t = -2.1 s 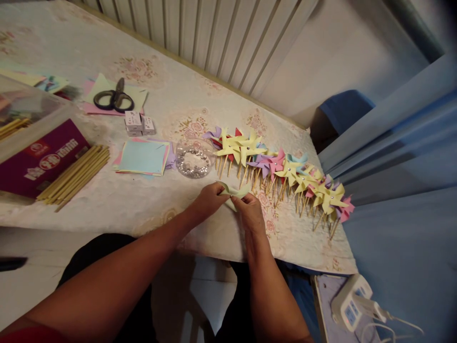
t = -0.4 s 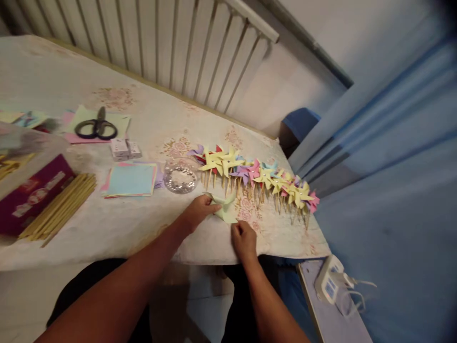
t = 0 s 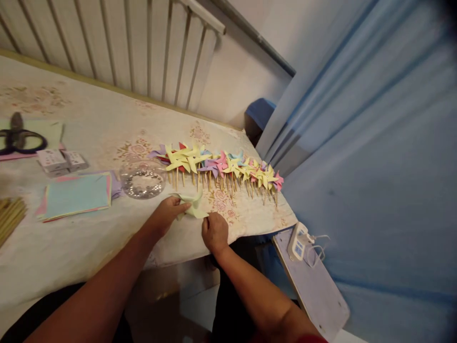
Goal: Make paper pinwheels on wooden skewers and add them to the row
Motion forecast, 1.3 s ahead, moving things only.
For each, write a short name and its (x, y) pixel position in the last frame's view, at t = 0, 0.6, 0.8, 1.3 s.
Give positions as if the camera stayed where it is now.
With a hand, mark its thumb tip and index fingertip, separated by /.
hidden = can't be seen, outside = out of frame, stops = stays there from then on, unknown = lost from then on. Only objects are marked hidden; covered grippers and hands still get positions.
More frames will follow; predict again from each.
light green paper pinwheel: (194, 205) (195, 210) (195, 211) (185, 218)

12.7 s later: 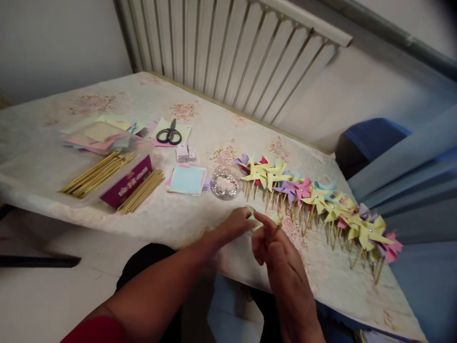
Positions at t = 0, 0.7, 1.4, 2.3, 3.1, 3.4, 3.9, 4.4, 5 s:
light green paper pinwheel: (253, 217) (263, 216) stops
wooden skewer: (277, 230) (288, 213) (288, 216) (286, 217) stops
left hand: (258, 224)/(257, 223) (265, 216)/(261, 215) stops
right hand: (269, 235)/(255, 214) (287, 218)/(281, 212) (287, 219)/(283, 211) (285, 217)/(283, 221) stops

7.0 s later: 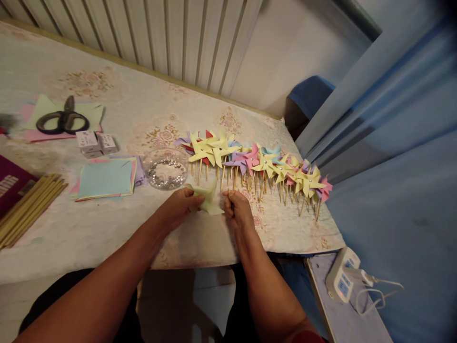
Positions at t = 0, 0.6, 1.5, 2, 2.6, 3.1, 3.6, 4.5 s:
wooden skewer: (228, 194) (226, 195) (226, 196) (226, 194) (226, 198) (226, 201) (236, 197) (238, 198)
right hand: (228, 194)/(226, 194) (226, 196)/(224, 194) (227, 195)/(226, 198) (227, 194)/(227, 197) (228, 216)/(226, 211) (230, 207)/(224, 200) (234, 202)/(234, 201) (237, 199)/(238, 201)

